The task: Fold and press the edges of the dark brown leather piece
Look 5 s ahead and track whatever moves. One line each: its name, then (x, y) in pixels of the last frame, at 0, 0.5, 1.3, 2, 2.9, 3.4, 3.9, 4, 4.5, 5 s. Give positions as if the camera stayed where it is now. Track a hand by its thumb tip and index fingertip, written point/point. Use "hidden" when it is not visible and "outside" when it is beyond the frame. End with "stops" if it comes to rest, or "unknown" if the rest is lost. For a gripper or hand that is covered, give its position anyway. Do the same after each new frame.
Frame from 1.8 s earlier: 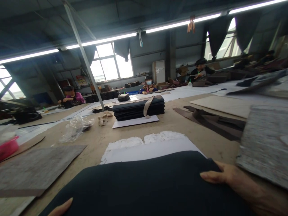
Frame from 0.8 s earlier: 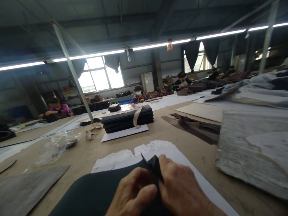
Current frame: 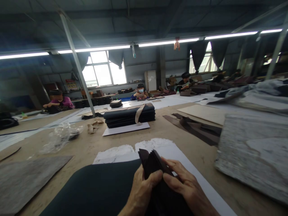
left hand: (161, 170)/(161, 163) (161, 171)/(161, 167) (161, 172)/(161, 170) (160, 174)/(161, 170) (160, 173)/(161, 170) (160, 173)/(161, 168) (160, 173)/(161, 170) (159, 173)/(160, 171) (156, 175)/(160, 172) (156, 176)/(158, 174)
right hand: (166, 171)/(160, 158) (167, 168)/(161, 163) (174, 160)/(176, 169) (167, 170)/(167, 172) (165, 177)/(167, 170) (166, 171)/(166, 170) stops

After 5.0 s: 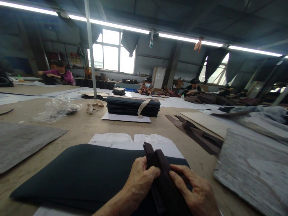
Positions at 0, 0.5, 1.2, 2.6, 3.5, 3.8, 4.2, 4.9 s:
right hand: (173, 172)/(169, 168) (174, 176)/(171, 169) (172, 173)/(170, 168) (168, 177)/(167, 165) (169, 175)/(166, 168) (197, 165)/(202, 155) (170, 173)/(166, 163) (171, 174)/(167, 164)

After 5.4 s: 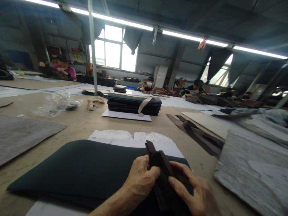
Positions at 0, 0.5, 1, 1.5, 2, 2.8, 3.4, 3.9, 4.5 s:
left hand: (163, 169)/(163, 170) (161, 171)/(164, 169) (162, 170)/(167, 165) (161, 168)/(165, 169) (167, 166)/(165, 169) (164, 172)/(168, 167) (160, 174)/(165, 169) (164, 166)/(164, 172) (165, 165)/(165, 169)
right hand: (172, 175)/(169, 165) (175, 171)/(170, 163) (171, 173)/(166, 164) (172, 173)/(166, 164) (171, 174)/(167, 168) (173, 173)/(166, 162) (172, 174)/(165, 163) (169, 179)/(165, 165) (179, 173)/(175, 163)

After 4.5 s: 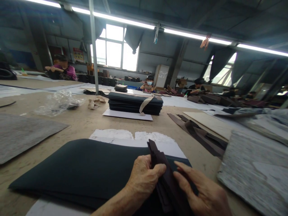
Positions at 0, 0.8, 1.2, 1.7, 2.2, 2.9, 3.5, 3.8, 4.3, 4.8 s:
left hand: (167, 166)/(167, 169) (165, 171)/(171, 169) (166, 170)/(168, 169) (165, 169)/(165, 171) (164, 170)/(165, 171) (168, 168)/(168, 170) (165, 169)/(166, 171) stops
right hand: (182, 174)/(177, 164) (175, 178)/(167, 166) (174, 179)/(166, 165) (172, 184)/(166, 167) (212, 171)/(214, 162) (173, 179)/(167, 166) (173, 179)/(166, 166) unknown

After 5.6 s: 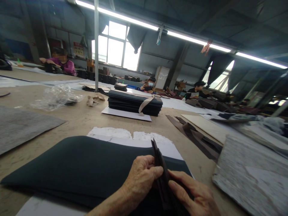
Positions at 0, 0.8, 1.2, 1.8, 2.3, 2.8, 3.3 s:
stack of dark green leather pieces with brown undersides: (108, 172) (108, 172) (108, 172) (108, 172) (108, 173) (119, 173) (130, 172)
left hand: (165, 170)/(166, 172) (163, 172)/(165, 171) (163, 172)/(167, 169) (164, 173)/(165, 171) (166, 167)/(166, 170) (174, 192)/(172, 187) unknown
right hand: (170, 181)/(164, 170) (170, 183)/(164, 175) (176, 179)/(168, 175) (185, 174)/(183, 168) (183, 171)/(173, 183) unknown

